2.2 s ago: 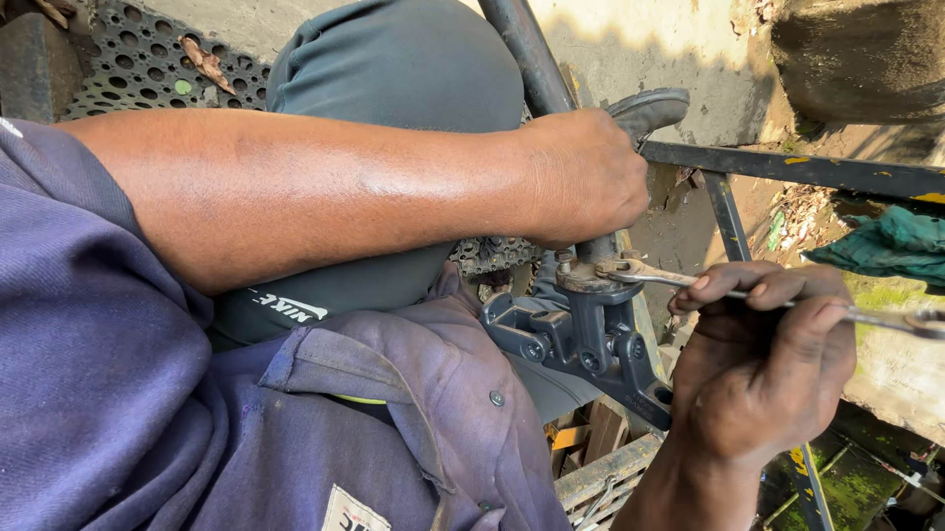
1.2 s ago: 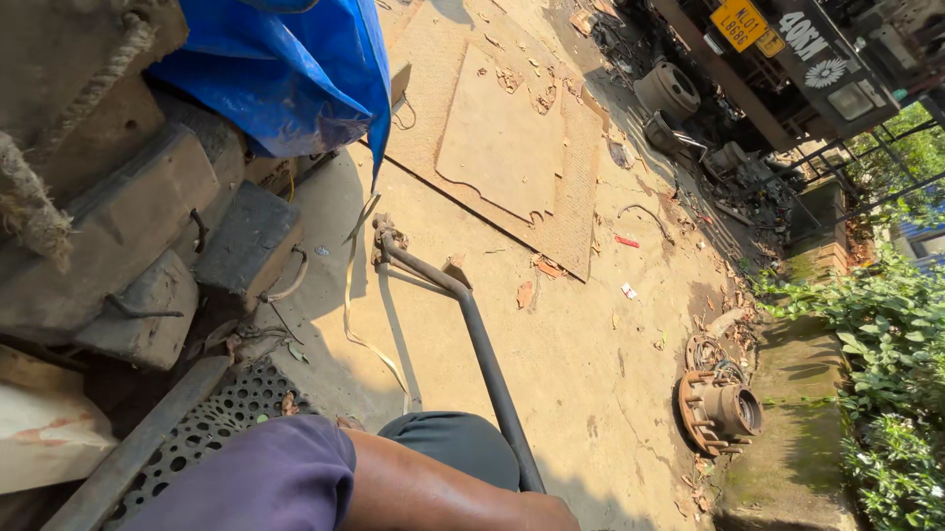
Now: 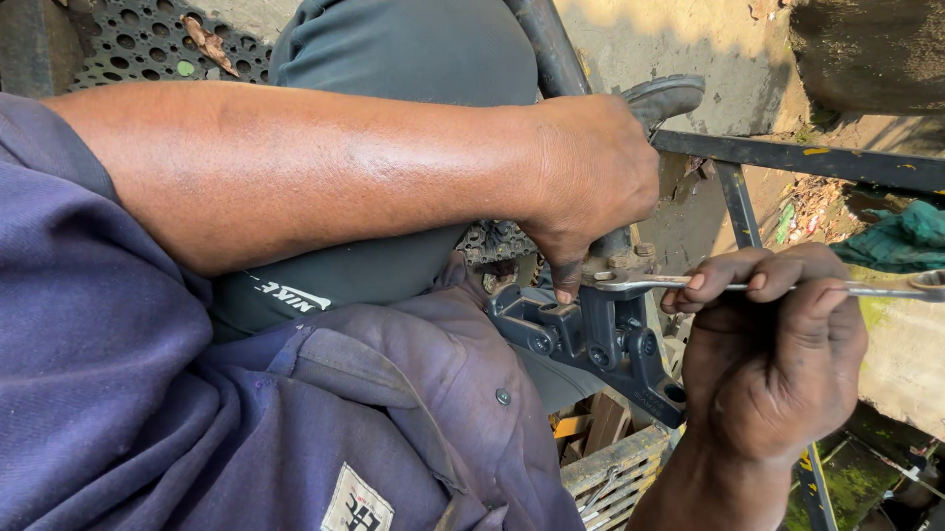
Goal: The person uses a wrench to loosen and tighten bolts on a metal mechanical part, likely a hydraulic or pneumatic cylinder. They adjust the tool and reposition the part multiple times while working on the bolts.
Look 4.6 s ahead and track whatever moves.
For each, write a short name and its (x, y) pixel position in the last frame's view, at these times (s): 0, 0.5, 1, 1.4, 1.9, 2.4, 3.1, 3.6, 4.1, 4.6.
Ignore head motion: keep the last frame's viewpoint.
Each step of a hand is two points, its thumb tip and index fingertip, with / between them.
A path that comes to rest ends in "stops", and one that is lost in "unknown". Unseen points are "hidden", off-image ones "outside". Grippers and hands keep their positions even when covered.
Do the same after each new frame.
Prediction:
silver combination wrench: (783, 288) (779, 260) (763, 268) (706, 367) (517, 312) (542, 383) (706, 357) (514, 407) (738, 351) (716, 344)
left hand: (547, 297)/(579, 204) (546, 304)/(569, 210) (548, 303)/(576, 209) (549, 287)/(577, 210) (548, 252)/(574, 208) (546, 279)/(573, 212) (548, 300)/(578, 207) (553, 262)/(578, 204) (554, 297)/(584, 216) (552, 299)/(584, 204)
right hand: (849, 303)/(761, 318) (877, 269)/(791, 294) (855, 277)/(778, 292) (663, 312)/(654, 307) (492, 332)/(493, 301) (499, 376)/(540, 348) (699, 352)/(661, 328) (407, 422)/(504, 376) (835, 457)/(759, 436) (891, 496)/(717, 388)

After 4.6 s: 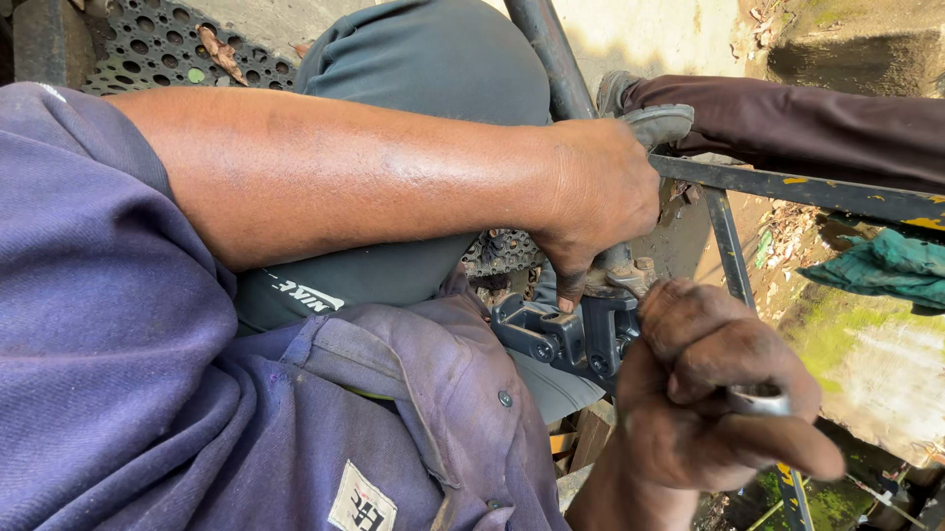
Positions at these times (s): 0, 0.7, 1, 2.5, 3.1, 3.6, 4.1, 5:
silver combination wrench: (709, 354) (723, 352) (718, 342) (732, 302) (517, 313) (609, 367) (600, 395) (524, 325)
left hand: (551, 312)/(583, 222) (557, 310)/(585, 232) (555, 310)/(578, 223) (552, 309)/(585, 219) (563, 261)/(585, 224) (554, 309)/(585, 224) (551, 304)/(585, 219) (558, 270)/(582, 222)
right hand: (870, 495)/(709, 397) (911, 510)/(738, 431) (890, 444)/(716, 386) (937, 370)/(845, 375) (398, 368)/(462, 346) (460, 474)/(519, 420) (549, 411)/(564, 387) (408, 383)/(482, 357)

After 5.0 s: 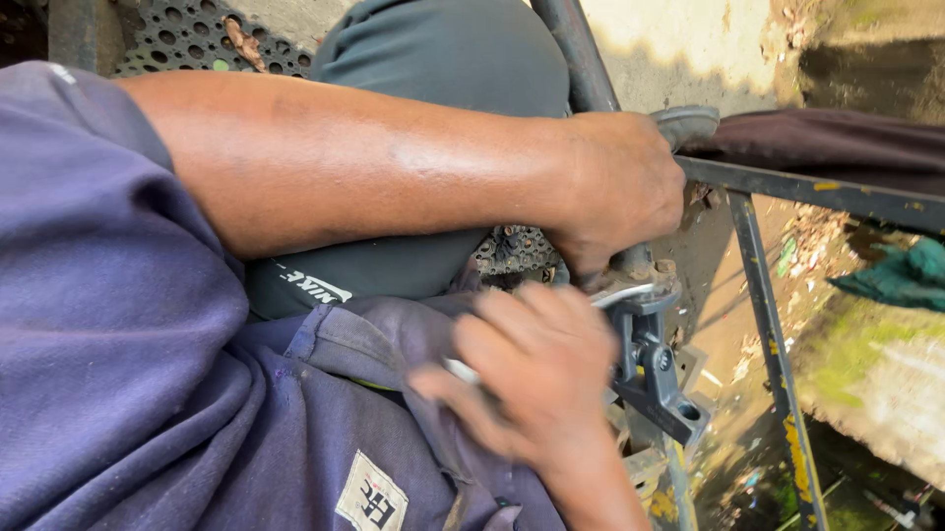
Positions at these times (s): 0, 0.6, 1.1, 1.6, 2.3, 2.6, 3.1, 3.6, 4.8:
silver combination wrench: (539, 327) (729, 357) (555, 344) (721, 340) (629, 372) (749, 329) (670, 363) (635, 375) (543, 319)
left hand: (575, 271)/(601, 222) (565, 309)/(597, 220) (562, 298)/(592, 221) (568, 306)/(599, 224) (559, 300)/(597, 224) (564, 306)/(599, 223) (563, 305)/(598, 216) (561, 306)/(608, 224) (577, 267)/(601, 222)
right hand: (416, 383)/(493, 359) (901, 519)/(720, 427) (379, 439)/(471, 393) (856, 485)/(704, 405) (502, 446)/(537, 424) outside/(815, 425) (646, 469)/(608, 389) (572, 441)/(586, 385) (403, 375)/(469, 354)

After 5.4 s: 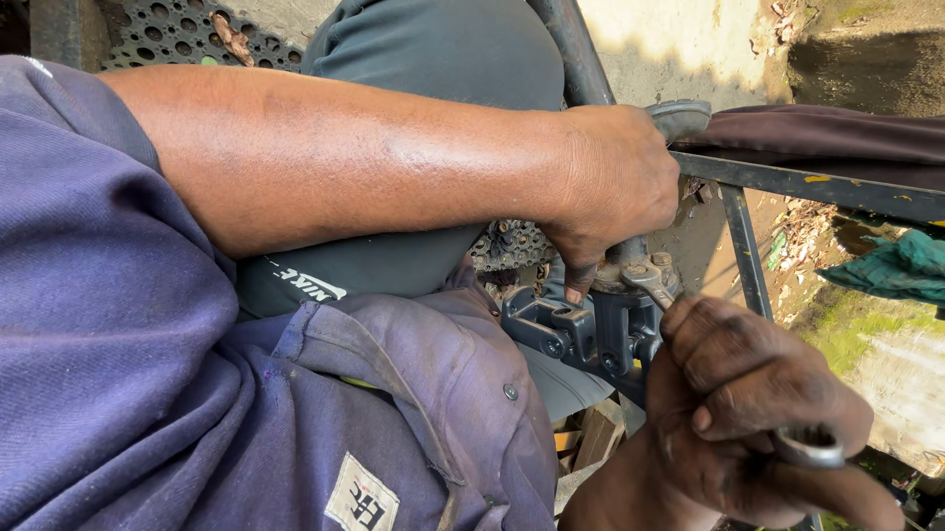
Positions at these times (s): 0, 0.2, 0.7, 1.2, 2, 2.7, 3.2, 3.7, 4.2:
silver combination wrench: (716, 354) (566, 360) (527, 338) (654, 376) (759, 309) (704, 363) (541, 337) (749, 324) (555, 370)
left hand: (560, 298)/(597, 217) (567, 259)/(597, 216) (560, 277)/(581, 218) (557, 300)/(603, 219) (561, 287)/(593, 213) (558, 289)/(595, 212) (566, 259)/(591, 212) (564, 293)/(590, 212) (570, 269)/(586, 209)
right hand: (873, 510)/(707, 427) (454, 416)/(531, 378) (369, 436)/(461, 388) (639, 397)/(609, 380) outside/(740, 362) (839, 470)/(672, 395) (390, 425)/(475, 387) (905, 423)/(717, 369) (424, 468)/(521, 388)

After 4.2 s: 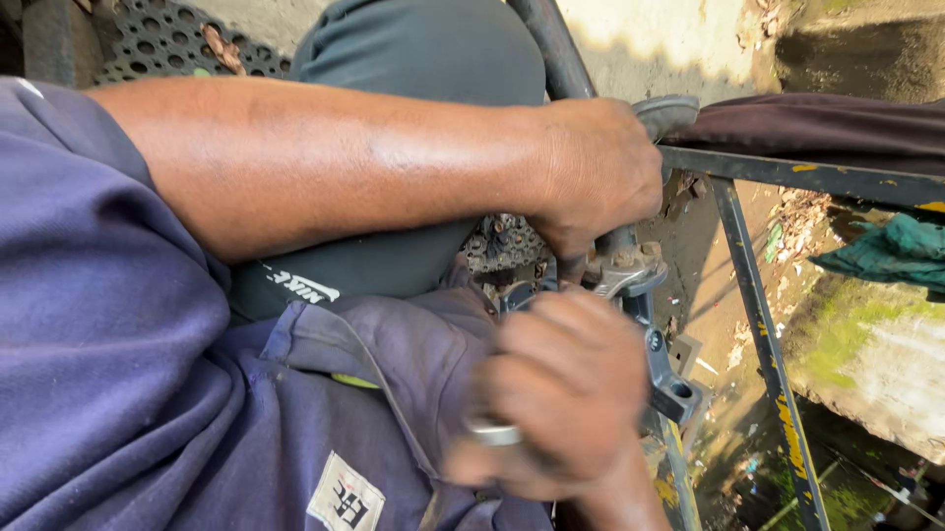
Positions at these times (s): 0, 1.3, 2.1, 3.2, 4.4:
silver combination wrench: (546, 366) (512, 270) (751, 298) (804, 261) (745, 236)
long metal rod with flange and gray linkage joint: (620, 258) (606, 230) (616, 254) (580, 256) (574, 254)
left hand: (563, 267)/(576, 207) (554, 194)/(580, 181) (543, 266)/(587, 205) (562, 210)/(560, 202) (572, 210)/(563, 193)
right hand: (419, 467)/(514, 385) (368, 310)/(437, 295) outside/(754, 362) outside/(864, 306) (807, 229)/(710, 259)

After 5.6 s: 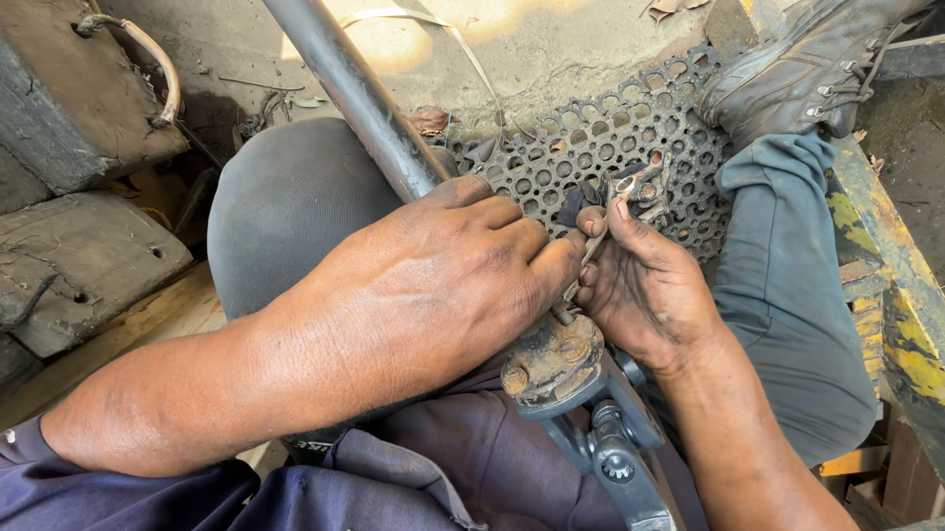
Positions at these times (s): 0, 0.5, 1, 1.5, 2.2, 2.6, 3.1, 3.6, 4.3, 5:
silver combination wrench: (598, 240) (731, 256) (601, 253) (604, 245) (598, 244) (603, 254) (610, 255) (609, 253) (611, 243) (606, 255)
left hand: (528, 290)/(525, 265) (522, 295)/(506, 278) (530, 299)/(515, 275) (537, 293)/(520, 266) (534, 305)/(519, 276) (534, 305)/(520, 271) (532, 301)/(527, 260) (533, 297)/(544, 239) (528, 314)/(511, 282) (528, 304)/(541, 236)
right hand: (629, 202)/(601, 232) (807, 240)/(737, 267) (597, 290)/(584, 283) (593, 295)/(573, 283) (592, 313)/(567, 282) (590, 307)/(571, 299) (588, 309)/(572, 301) (590, 310)/(568, 297) (586, 328)/(564, 295) (594, 313)/(573, 277)

